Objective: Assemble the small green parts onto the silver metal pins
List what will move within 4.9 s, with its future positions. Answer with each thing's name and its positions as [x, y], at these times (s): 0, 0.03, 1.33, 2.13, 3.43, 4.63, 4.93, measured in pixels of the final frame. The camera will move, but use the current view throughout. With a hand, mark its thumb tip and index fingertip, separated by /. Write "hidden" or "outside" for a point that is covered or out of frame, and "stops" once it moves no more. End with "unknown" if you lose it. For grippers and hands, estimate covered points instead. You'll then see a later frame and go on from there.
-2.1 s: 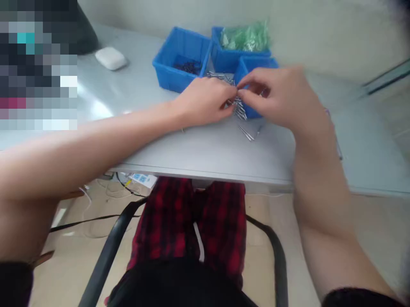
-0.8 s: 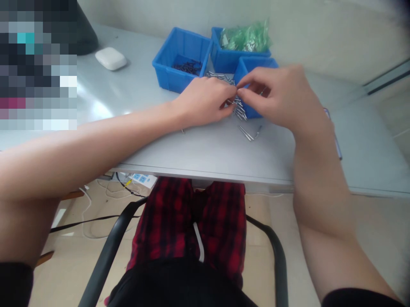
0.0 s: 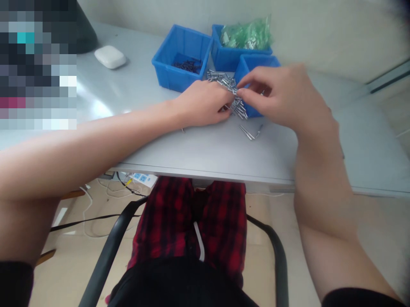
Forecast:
silver metal pin: hidden hidden hidden hidden [231, 40] [246, 43] [245, 43]
left hand: [227, 109]/[226, 114] [226, 110]/[226, 114] [228, 115]/[228, 117] [225, 114]/[227, 115] [243, 37]/[233, 65] [244, 48]/[237, 66] [240, 62]/[230, 77]
right hand: [241, 95]/[238, 95] [241, 95]/[238, 95] [243, 96]/[236, 95] [243, 96]/[236, 95] [246, 54]/[234, 61] [247, 48]/[244, 82] [244, 48]/[244, 88]

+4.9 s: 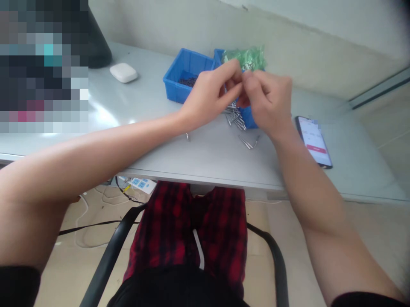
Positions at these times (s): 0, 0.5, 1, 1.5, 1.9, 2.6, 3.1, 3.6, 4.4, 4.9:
left hand: [241, 84]/[232, 95] [239, 88]/[234, 95] [238, 88]/[232, 95] [238, 90]/[233, 96] [238, 90]/[232, 97] [237, 90]/[234, 96] [238, 92]/[231, 99] [238, 91]/[230, 97] [239, 94]/[231, 97] [239, 94]/[231, 98]
right hand: [244, 74]/[244, 104] [243, 78]/[244, 107] [244, 77]/[245, 108] [244, 80]/[248, 110] [241, 81]/[248, 110] [244, 80]/[246, 112] [243, 81]/[248, 109] stops

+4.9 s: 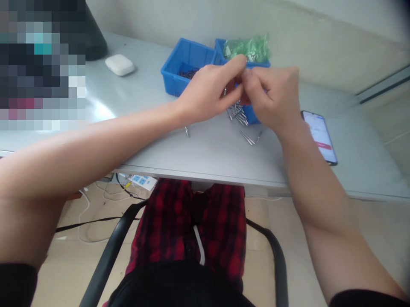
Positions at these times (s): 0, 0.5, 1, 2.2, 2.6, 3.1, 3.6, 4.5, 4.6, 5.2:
silver metal pin: hidden hidden hidden hidden [237, 74] [247, 67] [250, 70] [239, 52] [273, 69] hidden
left hand: [240, 86]/[232, 90] [239, 88]/[238, 91] [239, 89]/[238, 94] [241, 80]/[236, 89] [245, 70]/[242, 81] [244, 64]/[241, 72] [246, 70]/[239, 78] [244, 54]/[237, 70] [240, 68]/[236, 77] [223, 73]/[220, 73]
right hand: [243, 73]/[250, 103] [245, 74]/[249, 104] [244, 75]/[247, 103] [248, 68]/[248, 99] [252, 63]/[250, 77] [253, 65]/[248, 70] [257, 57]/[255, 77] [250, 64]/[239, 73] [259, 60]/[248, 68] [260, 94]/[251, 94]

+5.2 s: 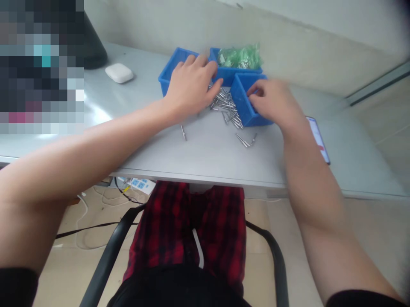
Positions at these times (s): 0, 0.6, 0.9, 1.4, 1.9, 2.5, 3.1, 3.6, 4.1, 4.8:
silver metal pin: hidden hidden hidden hidden hidden hidden [223, 61] [232, 66] [239, 70] [232, 86]
left hand: [218, 80]/[216, 79] [190, 73]/[193, 77] [191, 86]/[196, 85] [188, 82]/[197, 83] [225, 124]/[224, 118] [211, 111]/[217, 120] [214, 88]/[222, 92] [233, 74]/[233, 72] [229, 75]/[230, 78] [230, 90]/[226, 98]
right hand: [254, 98]/[246, 98] [252, 92]/[244, 94] [251, 92]/[243, 96] [248, 91]/[243, 96] [255, 82]/[246, 85] [247, 86]/[238, 89] [229, 86]/[229, 85] [242, 73]/[234, 81] [228, 85]/[230, 89] [238, 75]/[236, 89]

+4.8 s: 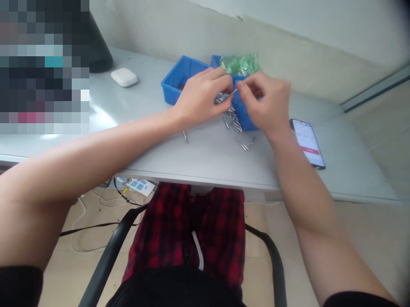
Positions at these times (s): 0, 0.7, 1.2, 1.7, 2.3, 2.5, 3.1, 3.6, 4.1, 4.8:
silver metal pin: [233, 92] [233, 92] [233, 93] [232, 92] [228, 88] [230, 92] [233, 77] [233, 90] [245, 93] hidden
left hand: [231, 96]/[227, 103] [230, 94]/[230, 98] [229, 96]/[231, 98] [227, 97]/[228, 102] [228, 93]/[228, 96] [229, 91]/[228, 94] [229, 87]/[228, 90] [230, 95]/[230, 97] [225, 108]/[233, 105] [221, 121]/[220, 123]
right hand: [240, 83]/[237, 95] [229, 94]/[230, 95] [234, 86]/[233, 93] [235, 85]/[236, 96] [239, 88]/[234, 91] [237, 92]/[234, 92] [253, 74]/[237, 74] [235, 91]/[227, 94] [250, 96]/[247, 103] [253, 104]/[254, 109]

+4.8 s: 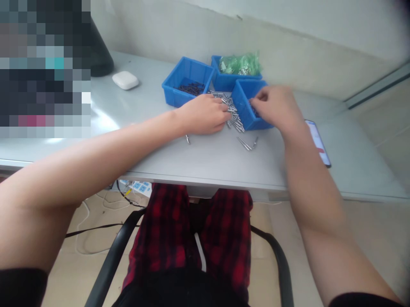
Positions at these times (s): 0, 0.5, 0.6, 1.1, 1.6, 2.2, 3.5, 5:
left hand: [222, 121]/[221, 122] [221, 121]/[219, 122] [221, 118]/[221, 119] [213, 109]/[212, 112] [213, 108]/[213, 114] [214, 110]/[211, 115] [218, 103]/[220, 107] [239, 99]/[233, 97]
right hand: [254, 102]/[255, 108] [253, 106]/[252, 109] [252, 104]/[251, 106] [247, 92]/[241, 95] [243, 92]/[240, 94] [244, 90]/[240, 93] [242, 91]/[239, 95] [241, 87]/[237, 79]

